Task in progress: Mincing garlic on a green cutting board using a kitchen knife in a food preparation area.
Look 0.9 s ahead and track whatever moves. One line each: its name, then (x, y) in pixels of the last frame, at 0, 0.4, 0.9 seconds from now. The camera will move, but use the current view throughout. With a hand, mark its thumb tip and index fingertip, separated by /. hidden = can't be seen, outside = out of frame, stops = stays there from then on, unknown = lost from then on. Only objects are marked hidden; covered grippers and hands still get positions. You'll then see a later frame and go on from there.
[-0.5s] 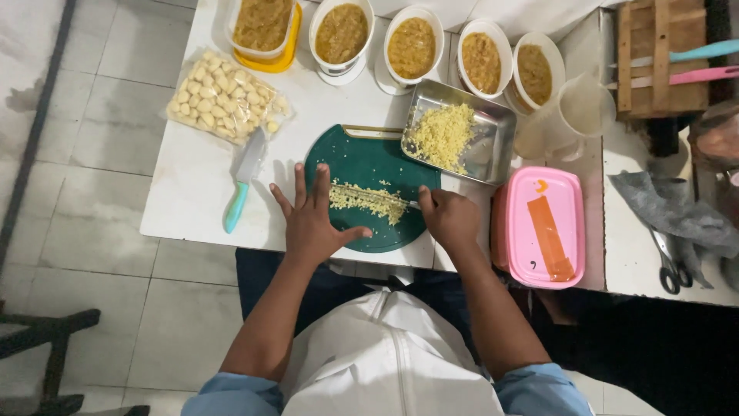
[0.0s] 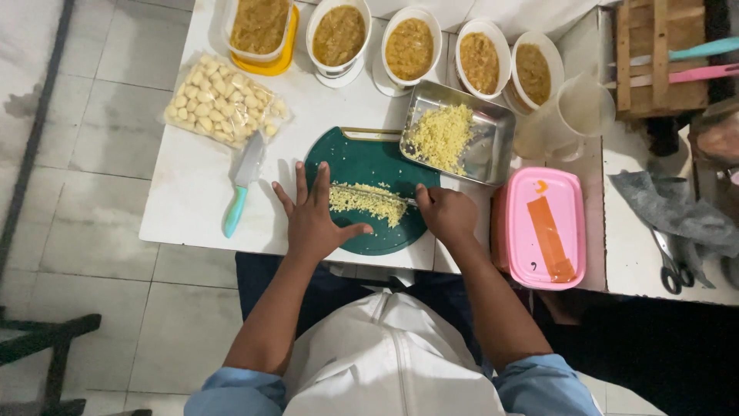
steel kitchen knife: (390, 198) (395, 198) (413, 199)
left hand: (372, 230)/(325, 162) (366, 236)/(325, 163) (315, 202)/(308, 181)
right hand: (422, 187)/(428, 208) (427, 188)/(432, 212) (437, 225)/(439, 244)

